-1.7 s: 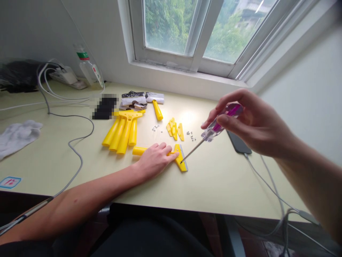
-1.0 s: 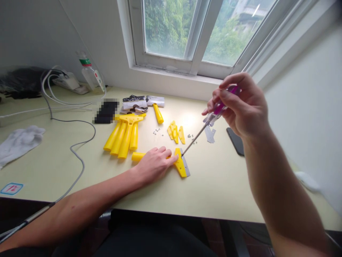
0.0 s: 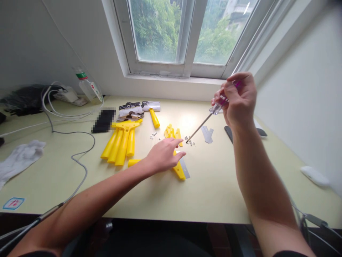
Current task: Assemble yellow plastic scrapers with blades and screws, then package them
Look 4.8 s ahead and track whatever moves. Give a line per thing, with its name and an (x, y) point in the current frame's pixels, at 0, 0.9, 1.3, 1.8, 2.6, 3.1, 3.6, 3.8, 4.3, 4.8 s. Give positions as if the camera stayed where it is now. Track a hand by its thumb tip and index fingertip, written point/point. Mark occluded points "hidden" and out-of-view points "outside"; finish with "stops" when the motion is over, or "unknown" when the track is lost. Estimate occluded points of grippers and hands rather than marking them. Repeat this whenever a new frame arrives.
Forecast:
purple-handled screwdriver: (213, 111) (230, 119) (241, 165) (229, 167) (210, 156) (199, 149) (195, 155) (194, 155) (198, 140) (201, 136)
metal scraper blade: (185, 168) (185, 168) (185, 168) (185, 168) (206, 145) (202, 134) stops
left hand: (184, 152)/(183, 143) (185, 145)/(184, 143) (166, 164)/(170, 155) (164, 163)/(166, 152) (165, 163)/(166, 152) (168, 162)/(169, 152) (169, 163)/(169, 152) (169, 162)/(169, 152) (168, 161)/(169, 150) (166, 149)/(163, 148)
right hand: (228, 83)/(228, 82) (211, 103)/(210, 99) (191, 171)/(181, 152) (190, 181)/(177, 157) (207, 154)/(203, 136) (177, 150)/(172, 138) (173, 150)/(170, 140) (170, 148)/(169, 142) (182, 139)/(182, 140) (189, 134)/(188, 135)

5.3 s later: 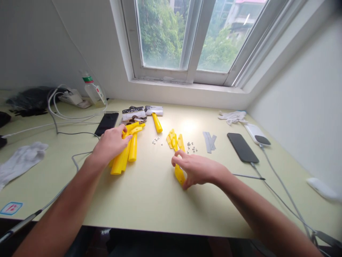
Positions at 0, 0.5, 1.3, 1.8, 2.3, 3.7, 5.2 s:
purple-handled screwdriver: (227, 173) (194, 153) (188, 130) (221, 166) (204, 145) (222, 148) (219, 153)
yellow scraper body: (122, 146) (117, 152) (114, 152) (115, 153) (114, 153) (117, 150) (117, 150)
yellow clamp plate: (180, 175) (174, 169) (174, 141) stops
left hand: (131, 135)/(126, 133) (130, 135)/(126, 134) (128, 135)/(125, 134) (129, 135)/(126, 134) (129, 135)/(126, 134) (167, 163)/(164, 147) unknown
right hand: (187, 189)/(176, 169) (175, 156)/(172, 154) (176, 137)/(173, 134) (176, 176)/(182, 162) (163, 157)/(170, 145) (185, 145)/(180, 133) (183, 146)/(177, 134)

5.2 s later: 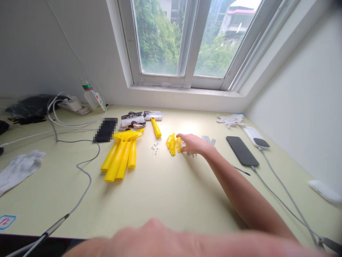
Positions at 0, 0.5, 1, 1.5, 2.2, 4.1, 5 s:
purple-handled screwdriver: (219, 157) (220, 152) (218, 140) (210, 146) (208, 151) (228, 137) (229, 137)
yellow scraper body: (116, 158) (116, 158) (116, 158) (116, 158) (116, 158) (116, 158) (123, 146)
yellow scraper with blade: (156, 126) (153, 122) (171, 141) (167, 145) (166, 162) (191, 129) (192, 132)
black and white packaging card: (153, 116) (153, 116) (176, 122) (173, 132) (175, 147) (135, 115) (141, 111)
pile of yellow scraper handles: (122, 153) (122, 153) (122, 153) (122, 153) (122, 153) (122, 153) (130, 143)
right hand: (182, 151)/(177, 138) (182, 139)/(179, 135) (194, 118)/(194, 121) (185, 125)/(185, 128) (179, 135)/(185, 141) (209, 107)/(209, 114) (207, 109)/(210, 115)

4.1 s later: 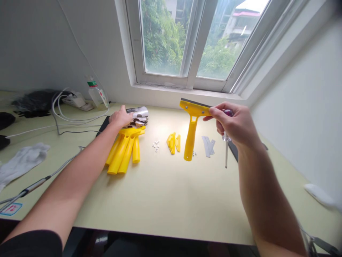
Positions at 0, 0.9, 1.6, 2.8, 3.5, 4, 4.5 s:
purple-handled screwdriver: (227, 138) (227, 138) (209, 148) (208, 140) (228, 133) (233, 136) (198, 142)
yellow scraper body: (118, 153) (125, 142) hidden hidden hidden hidden hidden
yellow scraper with blade: (192, 128) (192, 131) (174, 147) (163, 173) (158, 208) (160, 172) (159, 169)
black and white packaging card: (137, 114) (143, 107) stops
pile of yellow scraper handles: (124, 148) (131, 140) (135, 134) stops
left hand: (137, 109)/(131, 106) (142, 155)/(144, 144) (159, 143)/(162, 134) (169, 174)/(174, 171) (171, 217)/(171, 198) (169, 169)/(169, 171) (169, 170)/(173, 169)
right hand: (210, 109)/(209, 115) (208, 110)/(210, 116) (184, 124)/(184, 131) (228, 106)/(231, 119) (264, 96)/(262, 115) (292, 94)/(279, 115) (217, 107)/(216, 123)

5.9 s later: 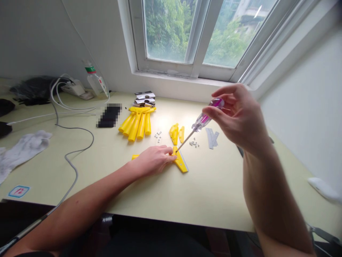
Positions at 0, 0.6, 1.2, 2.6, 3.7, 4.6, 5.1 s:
purple-handled screwdriver: (199, 124) (196, 123) (206, 127) (201, 122) (211, 119) (216, 116) (240, 114)
left hand: (171, 161)/(176, 160) (171, 161)/(176, 160) (169, 159)/(174, 160) (170, 160)/(174, 161) (171, 161)/(173, 162) (171, 144)/(176, 138) (186, 142)/(188, 146)
right hand: (205, 109)/(210, 102) (210, 108)/(203, 97) (218, 105)/(216, 112) (207, 106)/(211, 108) (214, 103)/(216, 95) (226, 99)/(232, 93) (249, 98)/(255, 90)

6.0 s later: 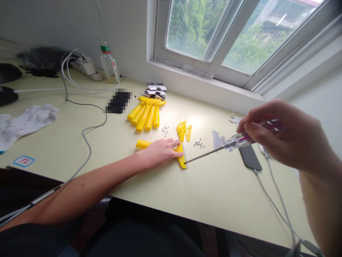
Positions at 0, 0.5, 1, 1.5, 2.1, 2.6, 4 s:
purple-handled screwdriver: (231, 143) (224, 139) (224, 143) (223, 140) (221, 138) stops
right hand: (244, 129)/(247, 123) (236, 124)/(239, 120) (239, 129)/(243, 123) (239, 123)/(242, 116) (234, 117)/(236, 108) (230, 125)/(241, 118) (230, 124)/(231, 116)

